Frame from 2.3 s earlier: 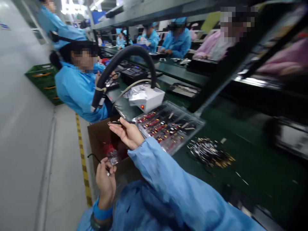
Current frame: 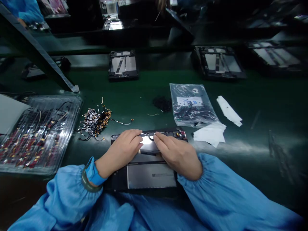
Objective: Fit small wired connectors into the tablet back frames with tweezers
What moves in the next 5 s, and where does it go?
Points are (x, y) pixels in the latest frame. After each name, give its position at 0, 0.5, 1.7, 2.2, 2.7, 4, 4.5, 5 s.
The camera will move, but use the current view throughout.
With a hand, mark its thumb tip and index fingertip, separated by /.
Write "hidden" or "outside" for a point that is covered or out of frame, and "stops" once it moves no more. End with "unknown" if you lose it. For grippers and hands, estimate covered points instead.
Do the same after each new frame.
black tweezers: hidden hidden hidden (204, 158) (219, 166) (212, 165) (165, 136) (180, 142)
black tablet frame with silver interior: (148, 160) (148, 160) (150, 160) (150, 161) (109, 115) (153, 169) (137, 148) (122, 127)
black foam pad: hidden hidden hidden hidden (163, 163) hidden (160, 181) (160, 181)
thin black flex cable connector: (148, 135) (151, 135) (156, 134) (155, 136) hidden (149, 139) hidden hidden
left hand: (141, 145)/(143, 143) (140, 147)/(149, 146) (140, 144)/(150, 139) (143, 134)/(140, 134) (145, 135)/(139, 146) (138, 134)/(137, 134) unknown
right hand: (160, 144)/(154, 138) (160, 143)/(154, 138) (170, 144)/(161, 139) (191, 152)/(189, 150) (192, 158)/(185, 159) (189, 159)/(181, 150) (151, 137)/(153, 145) (158, 132)/(154, 145)

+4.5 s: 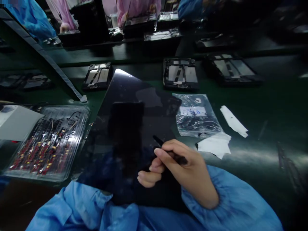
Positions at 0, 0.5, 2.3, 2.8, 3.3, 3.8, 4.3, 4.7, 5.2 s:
black tweezers: (169, 150) (184, 156) hidden (240, 78) (241, 149) (227, 139) (232, 139) (126, 131) outside
black tablet frame with silver interior: (141, 156) (128, 138) (122, 79) (104, 79) stops
black tablet frame with silver interior: (98, 76) (98, 76) (98, 76) (78, 53) (114, 110) (155, 176) (147, 174) (145, 181) (147, 179)
black foam pad: (166, 196) (166, 196) (117, 82) hidden hidden hidden hidden hidden hidden
right hand: (157, 150)/(158, 157) (163, 145)/(159, 157) (135, 69)/(135, 72) (214, 75)/(202, 86) (214, 139)/(214, 136) (206, 134)/(207, 132) (211, 134)/(211, 134) (112, 133)/(121, 137) outside

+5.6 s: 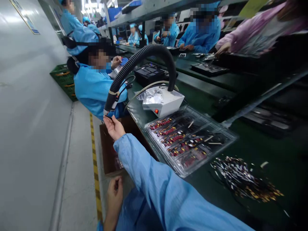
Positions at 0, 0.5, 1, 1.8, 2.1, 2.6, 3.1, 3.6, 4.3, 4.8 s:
black tweezers: (111, 119) (122, 121) hidden hidden hidden hidden hidden outside hidden hidden
thin black flex cable connector: hidden hidden hidden (241, 136) (222, 124) (244, 129) (239, 132) outside outside outside
left hand: (123, 179)/(122, 179) (130, 152)/(128, 149) (216, 146)/(216, 150) (246, 128)/(241, 129) (230, 121)/(221, 120) (241, 128)/(237, 126) (236, 121)/(232, 125) outside unknown
right hand: (113, 113)/(109, 113) (124, 118)/(119, 116) unknown

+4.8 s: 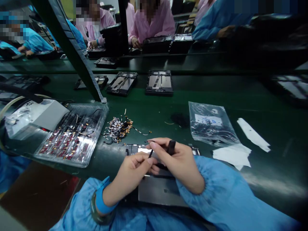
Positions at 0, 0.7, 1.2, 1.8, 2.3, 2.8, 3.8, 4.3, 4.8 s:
black tweezers: (167, 146) (213, 142) (182, 158) hidden hidden hidden hidden (224, 181) (231, 190)
black tablet frame with silver interior: (161, 178) (161, 178) (161, 178) (163, 174) (163, 174) (163, 174) (165, 174) (165, 174) (144, 132)
thin black flex cable connector: (150, 155) hidden hidden hidden (162, 148) (164, 148) (170, 149) (170, 150) hidden
left hand: (154, 157)/(156, 162) (60, 160)/(62, 160) unknown
right hand: (152, 144)/(147, 143) (190, 141)/(184, 137) (184, 149)/(172, 146) (172, 156)/(164, 151) (175, 155)/(166, 152) (176, 156)/(166, 152) (185, 158)/(175, 153) (213, 172)/(209, 170) (207, 186)/(199, 185)

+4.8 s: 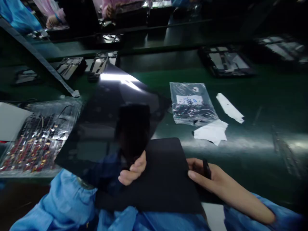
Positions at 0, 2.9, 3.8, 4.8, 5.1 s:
black tweezers: (206, 169) (222, 124) (220, 122) (145, 138) (143, 139)
black tablet frame with silver interior: (113, 128) (113, 67) stops
black tablet frame with silver interior: (102, 64) hidden (142, 167) (128, 171) (128, 171)
right hand: (185, 170)/(179, 168) (202, 120)/(204, 119) (201, 118)/(203, 119) (135, 138)/(139, 138) (134, 137)/(139, 138)

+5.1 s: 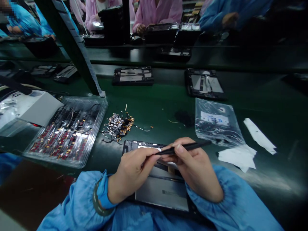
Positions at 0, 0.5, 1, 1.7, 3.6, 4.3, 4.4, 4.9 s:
black tweezers: (182, 148) (169, 146) (193, 139) (190, 141) (192, 147) (155, 161) (146, 166) (177, 144)
thin black flex cable connector: hidden hidden hidden hidden (61, 143) (143, 139) (141, 138) (140, 141)
left hand: (156, 158)/(159, 154) (164, 162)/(159, 160) (131, 148)/(130, 145) (123, 148)/(122, 148) (53, 136)/(63, 139) (148, 147)/(147, 157) (147, 149)/(148, 156) (147, 144)/(151, 144)
right hand: (175, 145)/(174, 147) (169, 141)/(166, 147) (179, 136)/(181, 138) (171, 139)/(174, 142) (167, 145)/(160, 145) (153, 148)/(145, 144) (151, 152)/(143, 145) (163, 139)/(158, 137)

